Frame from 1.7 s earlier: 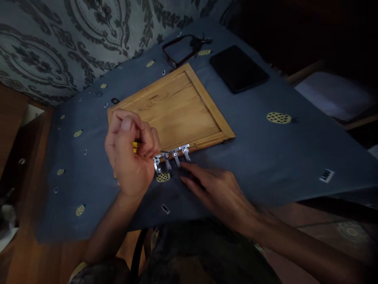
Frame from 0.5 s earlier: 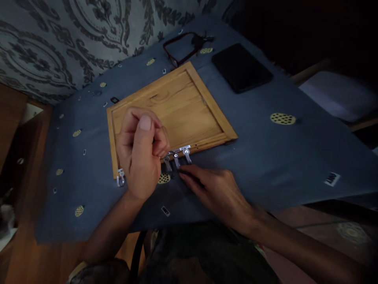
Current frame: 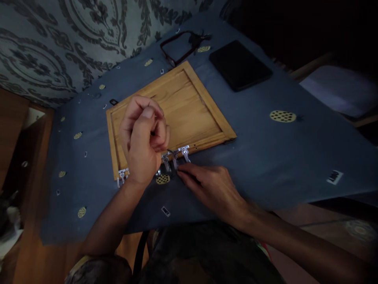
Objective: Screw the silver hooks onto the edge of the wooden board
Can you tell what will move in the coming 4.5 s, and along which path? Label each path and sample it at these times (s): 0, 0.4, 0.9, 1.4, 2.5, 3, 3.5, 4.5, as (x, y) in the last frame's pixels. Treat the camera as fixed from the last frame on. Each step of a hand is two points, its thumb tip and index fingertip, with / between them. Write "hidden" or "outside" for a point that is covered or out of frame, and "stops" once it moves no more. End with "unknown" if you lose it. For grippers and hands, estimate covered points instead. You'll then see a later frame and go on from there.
yellow and black screwdriver: (153, 136) (154, 133) (160, 130) (159, 127) (121, 147) (132, 154) (142, 155) hidden
left hand: (156, 99)/(161, 122) (160, 97)/(162, 120) (166, 95)/(171, 117) (176, 93)/(176, 113) (126, 110)/(137, 132) (139, 120)/(144, 143) (150, 124)/(155, 146) (170, 123)/(173, 148)

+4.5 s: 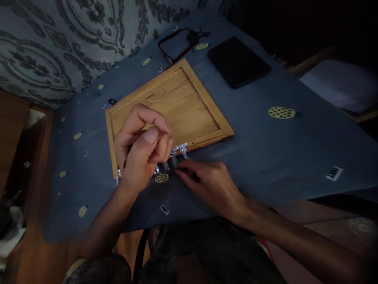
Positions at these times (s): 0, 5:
silver metal hook: (97, 95) (100, 103)
left hand: (162, 119)/(166, 145) (99, 106)/(95, 102)

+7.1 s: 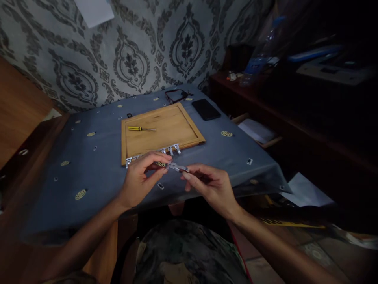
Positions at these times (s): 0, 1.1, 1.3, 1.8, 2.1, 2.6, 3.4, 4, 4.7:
silver metal hook: (177, 167) (191, 146) (189, 144) stops
left hand: (167, 168)/(169, 165) (182, 140)/(183, 139) (182, 150)/(182, 141) (186, 156)/(184, 145) (186, 156)/(184, 145) (185, 153)/(185, 144) (184, 152)/(186, 142) stops
right hand: (181, 174)/(180, 174) (192, 152)/(193, 157) (190, 149)/(191, 155) (188, 149)/(189, 154) (188, 148)/(188, 154) (189, 148)/(190, 154) stops

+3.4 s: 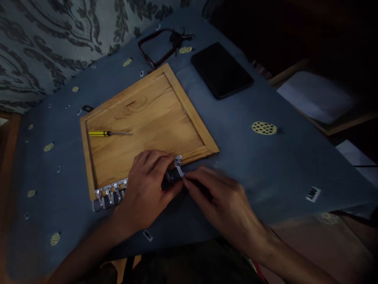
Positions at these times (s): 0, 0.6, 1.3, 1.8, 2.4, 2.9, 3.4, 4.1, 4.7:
right hand: (188, 178)/(182, 185) (187, 178)/(182, 183) (187, 178)/(182, 183) (187, 178)/(181, 182) (197, 179)/(188, 177) (201, 179)/(176, 167) (200, 178)/(182, 166) stops

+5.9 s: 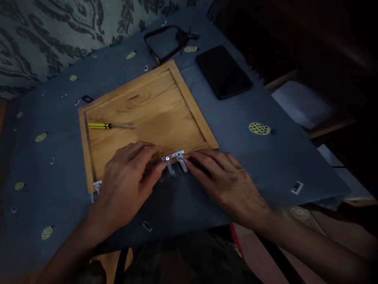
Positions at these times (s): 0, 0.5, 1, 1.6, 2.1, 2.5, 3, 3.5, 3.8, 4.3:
left hand: (163, 160)/(161, 150) (98, 165)/(101, 157) (73, 132)/(68, 127) (68, 100)/(63, 96) unknown
right hand: (200, 172)/(184, 160) (201, 170)/(182, 161) (201, 168)/(183, 163) (201, 165)/(185, 155) (202, 164)/(185, 155) (202, 166)/(188, 155) (196, 170)/(175, 163) (194, 169)/(180, 160) stops

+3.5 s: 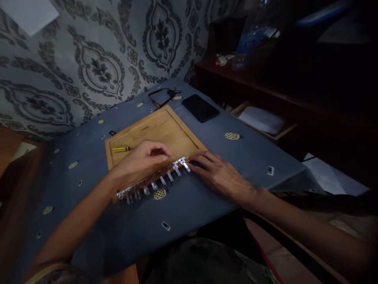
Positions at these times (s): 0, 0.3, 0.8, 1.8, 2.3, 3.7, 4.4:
yellow and black screwdriver: (126, 149) (126, 149) (126, 149) (126, 149) (128, 148) (163, 152) (168, 153)
left hand: (168, 158)/(168, 158) (177, 160)/(177, 159) (180, 161)/(181, 160) (178, 154)/(175, 156) (125, 145)/(125, 141) (162, 146)/(169, 135) (169, 150)/(173, 139)

